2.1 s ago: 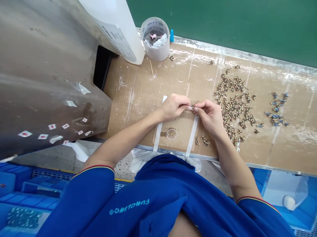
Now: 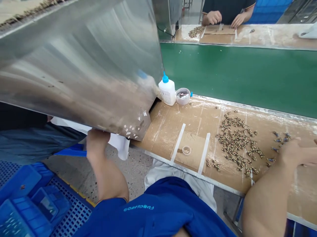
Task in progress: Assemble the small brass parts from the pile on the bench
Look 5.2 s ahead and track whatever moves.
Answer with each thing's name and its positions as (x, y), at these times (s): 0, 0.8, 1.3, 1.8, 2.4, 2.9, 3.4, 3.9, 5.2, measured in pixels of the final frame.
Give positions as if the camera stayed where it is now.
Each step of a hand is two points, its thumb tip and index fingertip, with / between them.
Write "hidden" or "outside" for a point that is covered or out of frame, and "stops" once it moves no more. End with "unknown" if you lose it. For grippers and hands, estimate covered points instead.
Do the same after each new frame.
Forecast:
wooden toothpick: hidden hidden (249, 125) (219, 135) (187, 145) (186, 146) (210, 129) (208, 130) (189, 145)
right hand: (284, 139)/(307, 135) (272, 134)/(291, 128) (255, 125)/(254, 124) (194, 149)/(192, 147) (187, 149)/(185, 150) (187, 147)/(186, 151) (215, 127)/(214, 130) (211, 127)/(210, 130) (188, 147)/(188, 150)

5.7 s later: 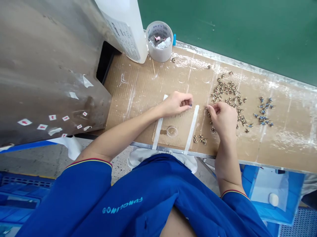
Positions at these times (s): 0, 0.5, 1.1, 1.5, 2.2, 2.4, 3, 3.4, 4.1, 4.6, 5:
wooden toothpick: (206, 107) (205, 105) (199, 101) hidden hidden hidden hidden hidden hidden hidden hidden
small brass part: hidden hidden (203, 104) (196, 103) (192, 105) (191, 106) (195, 102) (194, 103) (193, 107) (192, 109) (195, 104)
right hand: (208, 104)/(212, 111) (209, 106)/(208, 108) (202, 101)/(201, 101) (194, 102)/(195, 104) (192, 107)/(192, 109) (191, 109)/(192, 112) (193, 103)/(194, 104) (192, 103)/(194, 104) (189, 109)/(193, 111) (189, 110)/(193, 112) (193, 105)/(195, 106)

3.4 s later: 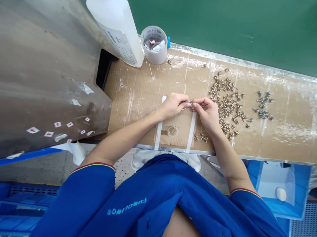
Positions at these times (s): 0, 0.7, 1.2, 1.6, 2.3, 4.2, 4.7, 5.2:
right hand: (190, 103)/(192, 103) (187, 108)/(192, 110) (188, 109)/(192, 111) (191, 104)/(193, 105) (188, 107)/(193, 110) (272, 80)/(270, 84) (250, 90)/(250, 92) (245, 92)/(246, 94)

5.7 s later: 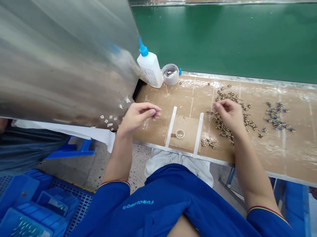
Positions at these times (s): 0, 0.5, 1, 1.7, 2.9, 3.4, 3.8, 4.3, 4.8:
wooden toothpick: hidden hidden (180, 129) (180, 130) (181, 128) (195, 115) (197, 111) stops
left hand: (160, 110)/(161, 112) (189, 98)/(188, 102) (192, 109)/(191, 109) (193, 111)/(191, 111) (191, 112)/(191, 113) (192, 115)/(193, 116) stops
right hand: (214, 104)/(214, 107) (181, 126)/(183, 127) (180, 131)/(180, 133) (179, 132)/(179, 134) (182, 130)/(183, 134) (198, 111)/(198, 114) (200, 108)/(200, 111) (198, 110)/(198, 112) (197, 111)/(197, 113)

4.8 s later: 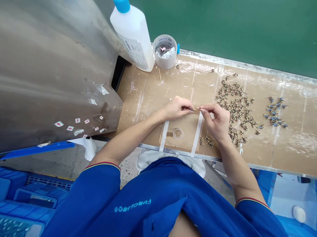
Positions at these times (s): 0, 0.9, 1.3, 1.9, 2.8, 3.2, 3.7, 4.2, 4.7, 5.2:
wooden toothpick: (197, 109) (183, 130) (201, 107) (208, 102) hidden hidden hidden hidden hidden hidden
right hand: (201, 109)/(198, 111) (186, 131)/(183, 134) (202, 110)/(199, 109) (212, 103)/(208, 105) (193, 108)/(196, 109) (192, 112)/(196, 114) (191, 110)/(195, 113) (196, 106)/(197, 108) (193, 110)/(197, 113) (196, 109)/(198, 111)

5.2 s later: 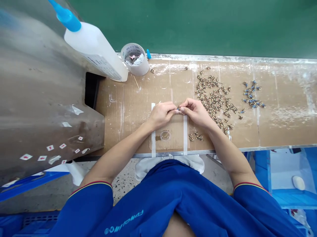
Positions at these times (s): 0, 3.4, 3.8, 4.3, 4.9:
right hand: (176, 109)/(181, 110) (248, 75)/(245, 75) (246, 78)/(242, 80) (243, 78)/(239, 82) (235, 85)/(234, 86)

